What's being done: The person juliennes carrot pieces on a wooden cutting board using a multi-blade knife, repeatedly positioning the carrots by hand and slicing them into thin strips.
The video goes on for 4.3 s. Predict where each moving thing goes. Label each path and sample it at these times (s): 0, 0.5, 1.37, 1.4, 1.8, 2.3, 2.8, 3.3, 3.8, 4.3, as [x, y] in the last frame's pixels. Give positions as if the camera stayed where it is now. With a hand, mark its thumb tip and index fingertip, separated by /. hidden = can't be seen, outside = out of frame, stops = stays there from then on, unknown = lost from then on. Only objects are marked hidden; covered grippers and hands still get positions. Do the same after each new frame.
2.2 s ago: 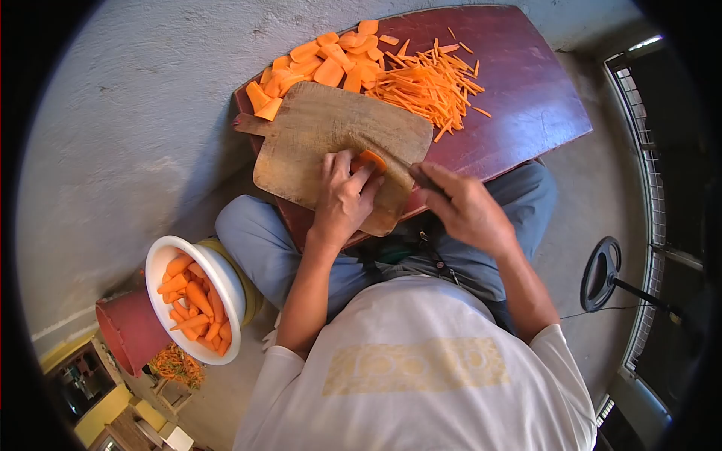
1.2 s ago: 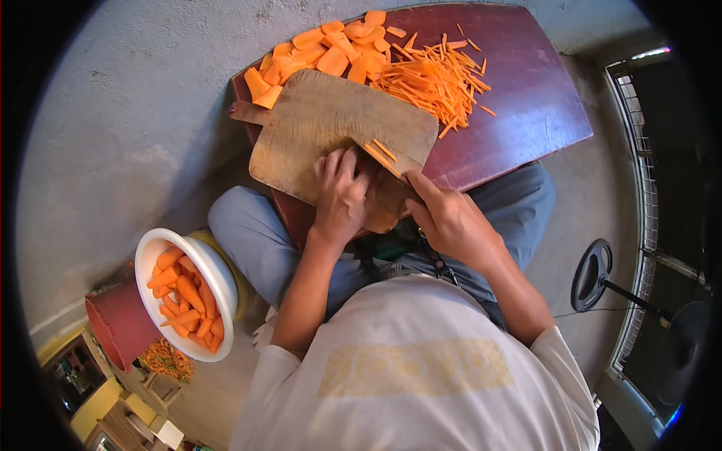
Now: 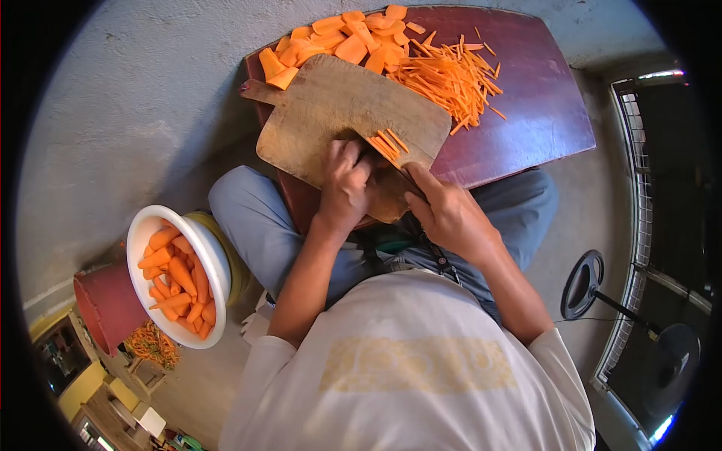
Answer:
knife with striped blade and wooden handle: [391, 165] [389, 174] [403, 154] [410, 141] [470, 83] [473, 90] [427, 154] [402, 161] [403, 167] [396, 160]
squarish carrot piece: hidden hidden hidden hidden hidden [354, 41] [366, 139] [365, 149] [366, 146] [362, 143]
left hand: [373, 171]/[382, 159] [366, 171]/[374, 158] [363, 167]/[363, 168] [364, 167]/[364, 169] [379, 122]/[374, 106] [353, 49]/[350, 27] [370, 156]/[352, 125] [375, 160]/[366, 134] [373, 162]/[373, 140] [372, 158]/[372, 138]
right hand: [410, 199]/[406, 170] [407, 205]/[403, 176] [428, 174]/[423, 153] [435, 161]/[430, 143] [489, 105]/[479, 94] [487, 114]/[473, 112] [443, 186]/[437, 157] [420, 197]/[413, 165] [422, 206]/[418, 173] [414, 196]/[409, 166]

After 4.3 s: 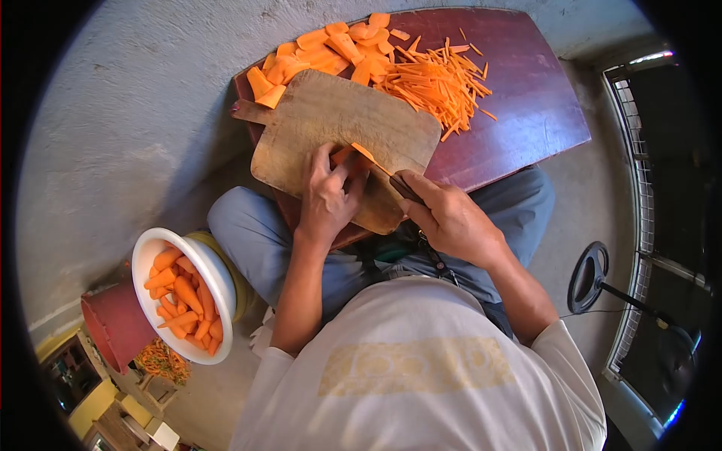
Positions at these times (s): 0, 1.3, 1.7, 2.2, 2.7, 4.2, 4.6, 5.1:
knife with striped blade and wooden handle: [386, 174] [376, 170] [366, 164] [372, 166] [373, 174] [367, 177] [354, 171] [362, 188]
left hand: [363, 172]/[362, 152] [362, 172]/[361, 155] [362, 176]/[361, 156] [359, 178]/[358, 154] [356, 178]/[359, 155] [337, 185]/[352, 165] [339, 187]/[350, 171] [345, 191]/[353, 169]
right hand: [405, 209]/[399, 179] [395, 198]/[390, 170] [388, 199]/[384, 169] [392, 196]/[386, 168] [389, 201]/[383, 175] [384, 205]/[377, 176] [376, 198]/[374, 177] [383, 217]/[377, 189]

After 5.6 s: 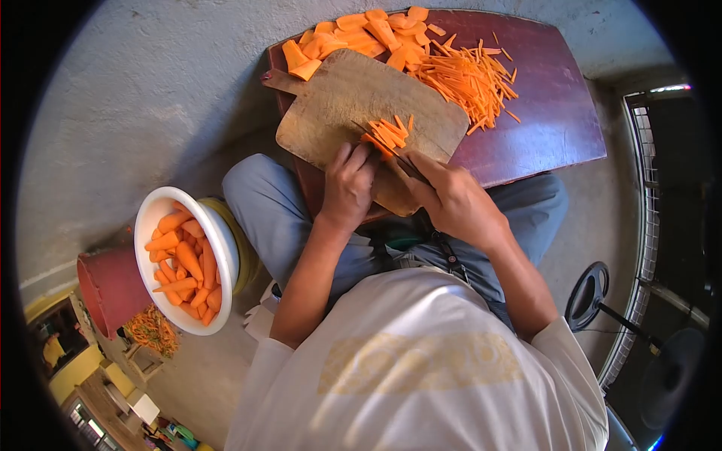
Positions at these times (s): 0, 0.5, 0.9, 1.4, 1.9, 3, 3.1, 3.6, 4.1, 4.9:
knife with striped blade and wooden handle: [393, 154] [382, 146] [388, 162] [382, 151] [389, 159] [386, 161] [388, 160] [391, 162] [398, 155] [455, 98]
squarish carrot piece: [378, 145] [381, 141] [378, 143] [378, 138] [380, 139] [381, 140] [382, 138] [383, 137] [395, 132] [459, 86]
left hand: [369, 168]/[381, 148] [364, 167]/[377, 145] [366, 168]/[380, 144] [368, 172]/[378, 150] [366, 169]/[379, 148] [363, 171]/[376, 151] [362, 170]/[376, 151] [363, 169]/[373, 155] [346, 153]/[347, 148] [427, 101]/[418, 75]
right hand: [408, 184]/[413, 167] [397, 177]/[404, 165] [403, 189]/[402, 168] [403, 180]/[398, 155] [403, 186]/[408, 170] [405, 187]/[402, 164] [408, 189]/[402, 161] [409, 191]/[405, 168] [421, 174]/[414, 156] [471, 149]/[471, 113]

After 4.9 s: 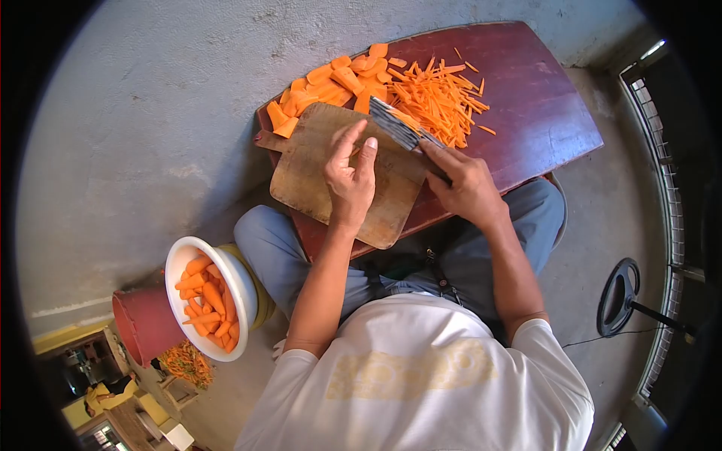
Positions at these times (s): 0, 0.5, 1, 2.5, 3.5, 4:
knife with striped blade and wooden handle: [406, 131] [428, 140] [431, 146] [397, 155] stops
tapered carrot slab: hidden hidden hidden hidden [274, 101] [350, 167]
wedge-shaped carrot slab: [278, 115] [278, 115] [278, 115] [278, 115] [276, 108] [346, 155]
left hand: [377, 141]/[366, 119] [418, 105]/[411, 67] [415, 126]/[413, 96] [290, 130]/[280, 119] [282, 103]/[268, 96] [352, 158]/[335, 141]
right hand: [433, 176]/[424, 141] [442, 174]/[428, 147] [441, 176]/[429, 151] [413, 194]/[400, 170] [414, 195]/[402, 169] [431, 201]/[404, 171]

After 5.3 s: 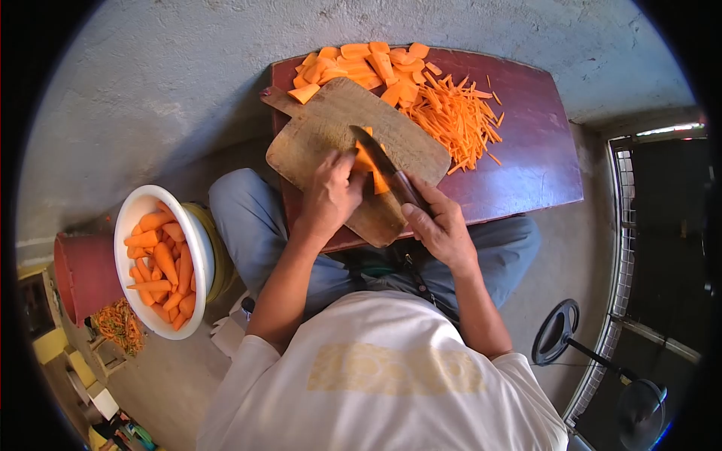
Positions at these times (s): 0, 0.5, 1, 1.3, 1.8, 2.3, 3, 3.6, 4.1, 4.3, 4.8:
knife with striped blade and wooden handle: [388, 171] [419, 169] [421, 173] [416, 174] [406, 187] [394, 173] [395, 178] [394, 183] [381, 167] [391, 181] [381, 169]
tapered carrot slab: [380, 176] [380, 176] [380, 176] [380, 176] [382, 158] [383, 164] [377, 157] [378, 161] [374, 160] [379, 167] [375, 162]
wedge-shaped carrot slab: [363, 152] [369, 147] [362, 131] [324, 123] [323, 129] stops
left hand: [357, 172]/[355, 152] [436, 348]/[456, 350] [374, 157]/[371, 134] [342, 138]/[329, 114] [381, 186]/[387, 176] [375, 183]/[391, 170] [379, 181]/[387, 172] [380, 186]/[386, 174] [375, 185]/[383, 176] [373, 185]/[381, 181] [369, 188]/[381, 181]
right hand: [403, 208]/[402, 175] [430, 199]/[430, 173] [428, 209]/[434, 179] [425, 211]/[431, 181] [415, 226]/[420, 191] [403, 215]/[409, 187] [404, 219]/[409, 186] [402, 221]/[409, 199] [390, 206]/[393, 177] [400, 219]/[404, 192] [391, 201]/[394, 173]

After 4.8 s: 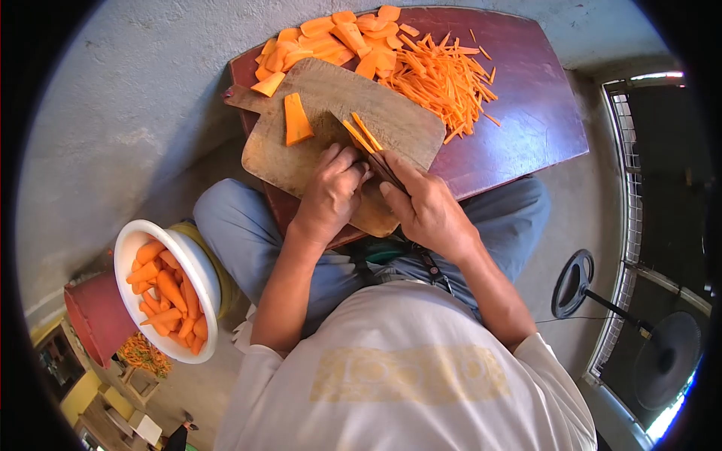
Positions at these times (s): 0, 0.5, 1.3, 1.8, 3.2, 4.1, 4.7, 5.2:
knife with striped blade and wooden handle: [368, 156] [375, 171] [373, 173] [373, 173] [395, 162] [405, 150] [431, 123] [431, 123]
tapered carrot slab: [360, 148] [364, 155] [362, 148] [361, 145] [363, 146] [389, 121] hidden hidden
left hand: [359, 176]/[370, 166] [358, 179]/[367, 164] [357, 179]/[369, 165] [356, 182]/[368, 167] [360, 171]/[364, 152] [335, 156]/[334, 146] [373, 171]/[366, 158] [436, 244]/[435, 234]
right hand: [385, 190]/[383, 157] [394, 211]/[393, 180] [389, 211]/[387, 183] [395, 210]/[391, 173] [413, 201]/[406, 165] [415, 180]/[413, 150] [484, 258]/[483, 245] [487, 295]/[487, 309]

